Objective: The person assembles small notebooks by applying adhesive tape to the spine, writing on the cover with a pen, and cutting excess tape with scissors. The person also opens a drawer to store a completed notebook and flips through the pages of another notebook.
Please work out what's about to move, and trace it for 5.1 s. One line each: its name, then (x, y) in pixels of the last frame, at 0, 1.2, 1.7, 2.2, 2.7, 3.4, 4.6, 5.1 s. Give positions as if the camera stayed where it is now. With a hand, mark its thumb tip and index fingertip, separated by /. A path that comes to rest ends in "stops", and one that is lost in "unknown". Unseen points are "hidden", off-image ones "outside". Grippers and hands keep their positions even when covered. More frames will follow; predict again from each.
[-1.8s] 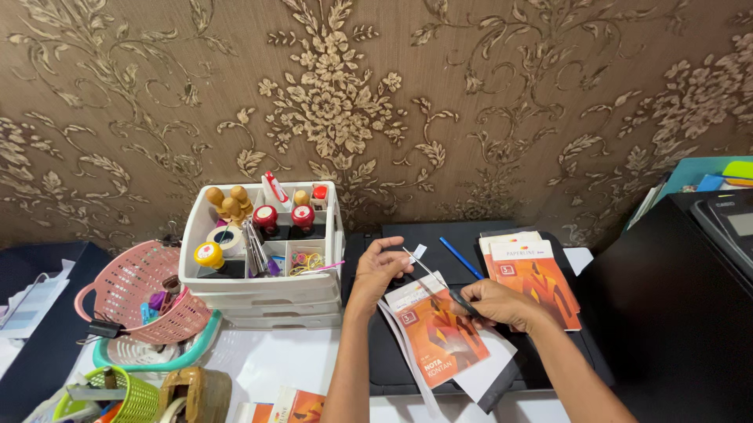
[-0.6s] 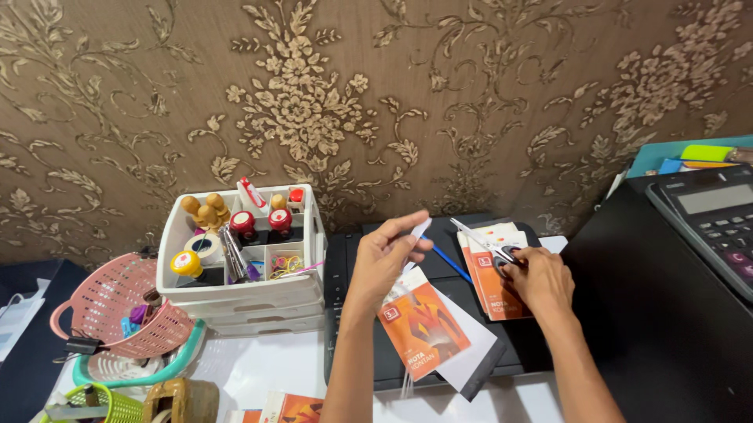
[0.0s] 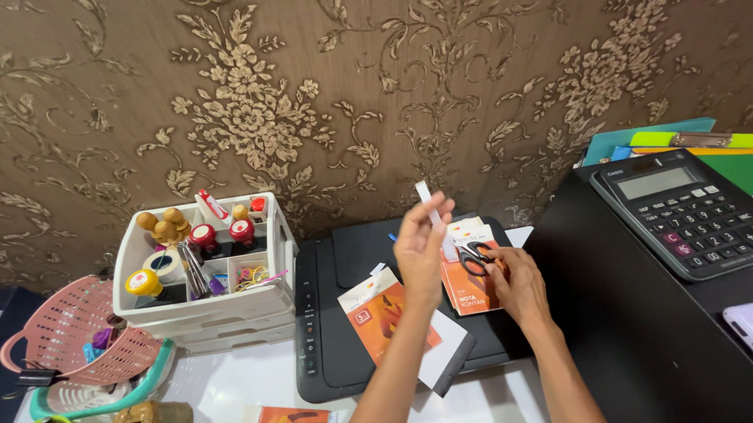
long white paper strip: (434, 219) (443, 249) (443, 249) (443, 249) hidden hidden hidden hidden
small white paper label: (378, 269) (378, 269) (378, 269) hidden hidden (352, 269) (348, 266) (347, 266)
orange notebook with loose white pages: (386, 317) (385, 335) (387, 330) (394, 336) stops
left hand: (444, 224)/(436, 199) (337, 281)/(344, 265) (337, 278)/(341, 261) (355, 283)/(358, 270) (339, 284)/(346, 265) (338, 282)/(342, 268) (336, 277)/(330, 260) (336, 277)/(333, 262)
right hand: (491, 267)/(492, 255) (374, 278)/(369, 279) (364, 322)/(360, 308) (373, 306)/(371, 301) (357, 290)/(348, 281) (353, 275)/(355, 270) (370, 270)/(353, 266) (364, 275)/(351, 269)

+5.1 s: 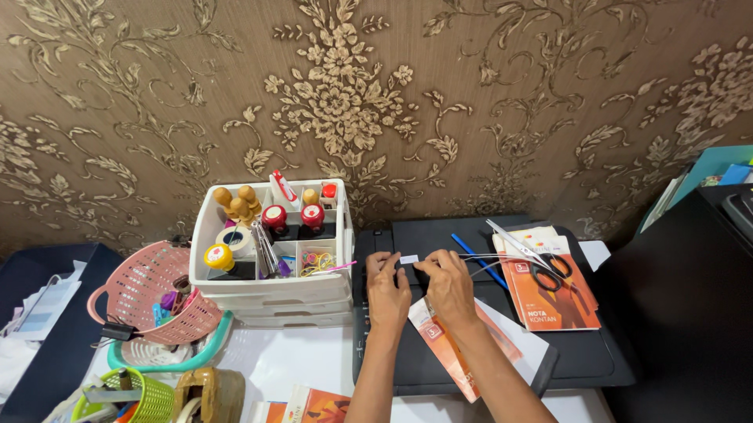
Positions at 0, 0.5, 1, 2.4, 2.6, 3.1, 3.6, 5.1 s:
right hand: (431, 272)/(418, 264) (432, 272)/(418, 264) (432, 272)/(418, 263) (408, 264)/(409, 259) (414, 259)/(416, 256) (420, 258)/(420, 257) (418, 260)/(417, 259) (424, 258)/(426, 252)

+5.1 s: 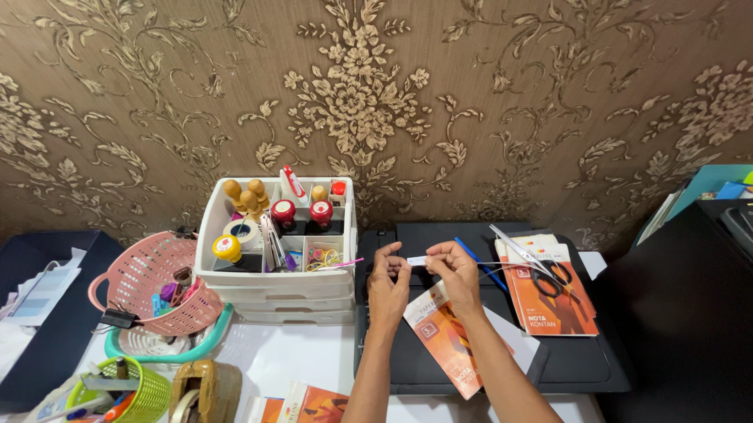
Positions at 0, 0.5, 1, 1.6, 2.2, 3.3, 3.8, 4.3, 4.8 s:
small white paper label: (416, 261) (416, 259) (421, 255) (432, 256) (440, 264) (423, 259) stops
left hand: (407, 263)/(398, 245) (406, 263)/(399, 247) (413, 263)/(406, 244) (422, 261)/(410, 238) (429, 271)/(418, 244) (404, 290)/(410, 278) (402, 298)/(410, 281) (378, 322)/(384, 314) (231, 403)/(236, 388)
right hand: (428, 259)/(430, 253) (429, 256)/(431, 252) (435, 251)/(436, 250) (449, 256)/(450, 252) (459, 265)/(461, 257) (432, 254)/(435, 251) (448, 247)/(448, 243) (407, 292)/(407, 288) (283, 382)/(285, 378)

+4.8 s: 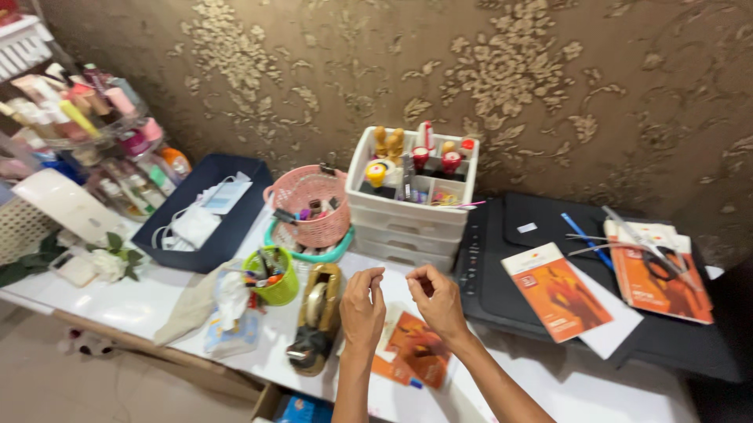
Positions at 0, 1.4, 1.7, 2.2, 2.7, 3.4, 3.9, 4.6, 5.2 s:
gold tape dispenser: (315, 316) (358, 294) (366, 281) (374, 281) (375, 284) (373, 281) stops
left hand: (375, 280)/(380, 270) (351, 343)/(310, 294) (362, 328)/(319, 280) (343, 330)/(331, 283) (331, 334)/(328, 294) (338, 335)/(329, 293) (335, 331)/(330, 298) (332, 329)/(339, 309) (334, 332)/(339, 309)
right hand: (410, 280)/(411, 280) (362, 318)/(362, 294) (362, 308)/(368, 283) (361, 299)/(366, 301) (355, 309)/(363, 312) (347, 318)/(352, 317) (352, 329)/(352, 337) stops

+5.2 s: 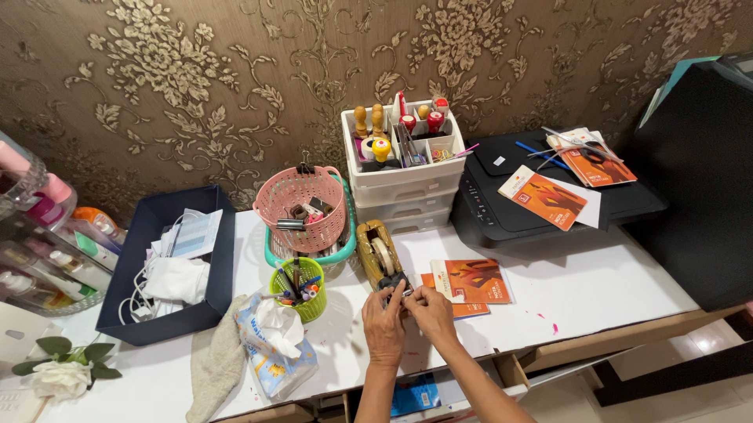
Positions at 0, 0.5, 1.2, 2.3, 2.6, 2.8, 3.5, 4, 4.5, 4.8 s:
small white paper label: (499, 161) (499, 161) (499, 161) (499, 161) (499, 161) (499, 160) (491, 167) (496, 157) (512, 154) (518, 179)
piece of clear tape: hidden (412, 298) (434, 281) (518, 164) (506, 155) (502, 157) (494, 165) (499, 154) (516, 152) (522, 176)
left hand: (400, 306)/(401, 281) (399, 307)/(400, 281) (437, 280)/(434, 274) (519, 155)/(515, 155) (509, 145)/(503, 146) (499, 151)/(495, 152) (488, 158)/(482, 160) (495, 149)/(493, 149) (509, 147)/(507, 146) (518, 167)/(514, 167)
right hand: (406, 298)/(411, 305) (414, 305)/(420, 308) (440, 289)/(440, 285) (520, 173)/(520, 170) (511, 160)/(521, 155) (504, 161)/(515, 157) (497, 166)/(505, 162) (500, 158)/(509, 153) (515, 155)/(528, 154) (522, 178)/(535, 178)

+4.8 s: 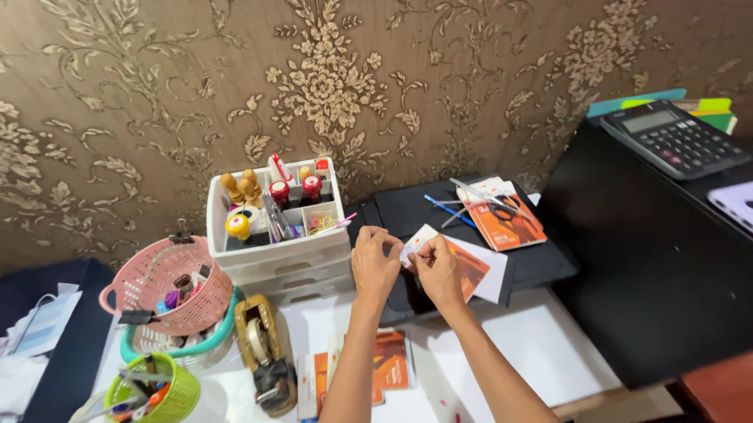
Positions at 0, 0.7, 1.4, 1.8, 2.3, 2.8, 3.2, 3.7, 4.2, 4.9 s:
small white paper label: (407, 254) (442, 378) outside outside outside outside outside outside outside outside
piece of clear tape: (407, 254) (442, 381) outside outside outside outside outside outside outside outside
left hand: (399, 245)/(395, 245) (436, 378)/(431, 373) outside outside outside outside outside outside outside/(492, 415) outside
right hand: (411, 253)/(424, 253) (445, 383)/(464, 386) outside outside outside outside outside outside outside outside

